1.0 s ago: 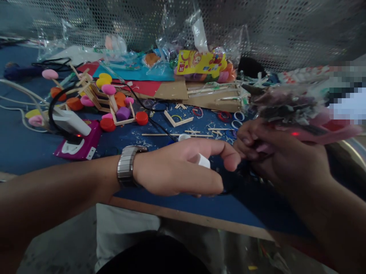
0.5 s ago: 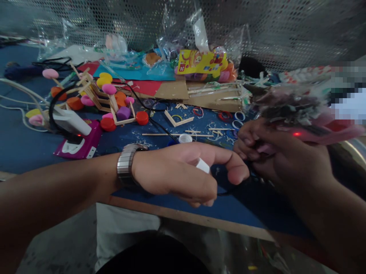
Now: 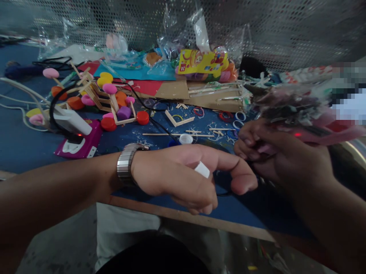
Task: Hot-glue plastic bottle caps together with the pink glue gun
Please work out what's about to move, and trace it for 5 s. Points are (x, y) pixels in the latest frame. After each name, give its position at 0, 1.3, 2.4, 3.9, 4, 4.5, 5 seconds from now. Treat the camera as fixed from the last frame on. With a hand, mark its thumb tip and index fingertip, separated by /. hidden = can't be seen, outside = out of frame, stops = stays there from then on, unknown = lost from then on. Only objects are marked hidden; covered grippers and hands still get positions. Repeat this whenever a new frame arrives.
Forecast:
pink hot glue gun: (305, 122) (305, 121) (305, 121) (299, 121) (297, 122) (281, 116) (280, 91)
white bottle cap: (202, 170) (200, 194) (197, 201) (195, 193) (192, 184) hidden hidden
left hand: (226, 226)/(245, 193) (215, 244)/(234, 224) unknown
right hand: (247, 129)/(275, 151) (248, 127)/(267, 149) (248, 127)/(271, 150) (247, 128)/(265, 146) (247, 128)/(267, 149) (236, 119)/(242, 135) (247, 83)/(235, 104)

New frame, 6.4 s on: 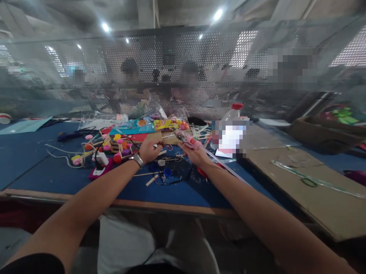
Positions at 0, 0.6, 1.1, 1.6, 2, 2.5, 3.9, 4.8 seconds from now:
left hand: (160, 146)/(163, 149) (164, 146)/(163, 147) (163, 142)/(158, 148) (163, 143)/(160, 143) (163, 143)/(159, 142) (161, 139)/(158, 141) (169, 148)/(159, 144) (160, 136)/(159, 145)

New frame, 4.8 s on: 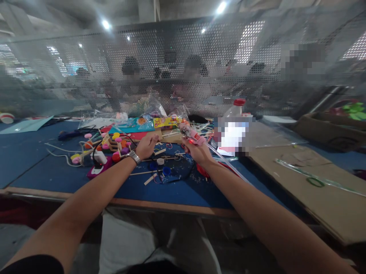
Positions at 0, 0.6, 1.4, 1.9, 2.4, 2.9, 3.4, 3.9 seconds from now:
pink hot glue gun: (193, 136) (194, 137) (190, 140) (190, 140) (190, 140) stops
left hand: (158, 134)/(158, 142) (160, 136)/(157, 138) (162, 136)/(156, 134) (164, 144)/(157, 137) (165, 140)/(160, 135) (164, 142)/(161, 134) stops
right hand: (179, 137)/(186, 148) (179, 137)/(186, 148) (176, 141)/(180, 147) stops

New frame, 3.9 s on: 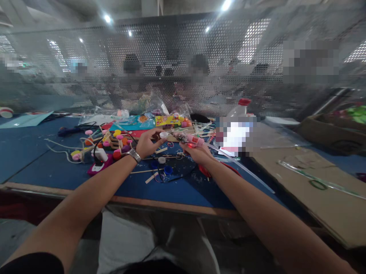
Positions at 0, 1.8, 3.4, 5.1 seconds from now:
pink hot glue gun: (190, 141) (199, 136) (196, 138) (195, 133)
white bottle cap: (164, 135) (164, 140) (170, 150) (165, 159)
left hand: (168, 138)/(165, 134) (166, 144)/(164, 138) (170, 155)/(169, 148) unknown
right hand: (176, 142)/(184, 148) (189, 139)/(186, 139) (188, 143)/(185, 142) (189, 138)/(189, 138)

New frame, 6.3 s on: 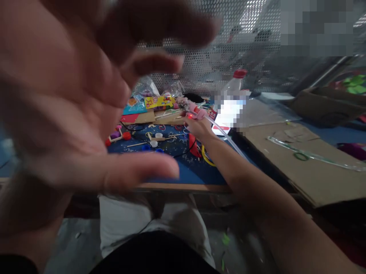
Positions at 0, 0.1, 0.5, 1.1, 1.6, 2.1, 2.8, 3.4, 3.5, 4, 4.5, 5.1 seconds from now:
pink hot glue gun: (193, 110) (199, 102) (217, 87) (205, 100) (181, 123) (180, 128) (181, 127) (181, 125) (182, 125) (182, 123) (184, 123) (185, 122)
wooden stick in clear wrapper: (168, 115) (168, 115) (168, 115) (176, 112) (158, 110) (159, 114) (162, 108) (162, 108) (162, 108) (162, 109) stops
right hand: (182, 117)/(183, 117) (187, 111)/(187, 110) (196, 98)/(197, 96) (188, 106)/(189, 107) (172, 130)/(170, 130) (171, 133)/(167, 133) (171, 134)/(168, 133) (174, 132)/(170, 132) (173, 131)/(170, 132) (167, 129)/(164, 122) (168, 127)/(165, 123) (170, 127)/(167, 124)

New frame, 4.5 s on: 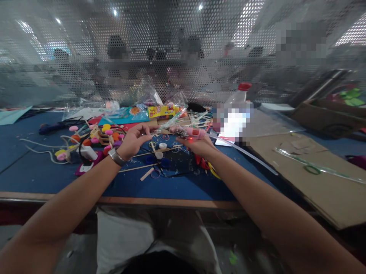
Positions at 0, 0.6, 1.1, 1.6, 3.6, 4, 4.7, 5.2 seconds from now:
pink hot glue gun: (192, 133) (192, 132) (192, 132) (193, 132) (192, 126) (198, 124) (193, 129) (189, 131)
wooden stick in clear wrapper: (171, 120) (172, 120) (172, 120) (172, 120) (167, 125) (174, 135) (171, 139) (170, 138)
left hand: (154, 136)/(147, 135) (154, 137)/(147, 134) (154, 137)/(147, 135) (154, 138)/(148, 136) (153, 138)/(147, 136) (160, 148)/(153, 145) (165, 146)/(158, 145) (165, 143)/(157, 141)
right hand: (175, 138)/(171, 133) (176, 138)/(173, 134) (177, 138)/(176, 139) (177, 137)/(177, 140) (179, 130)/(182, 134) (182, 127)/(184, 129) (173, 136)/(174, 135) (172, 140)/(173, 137)

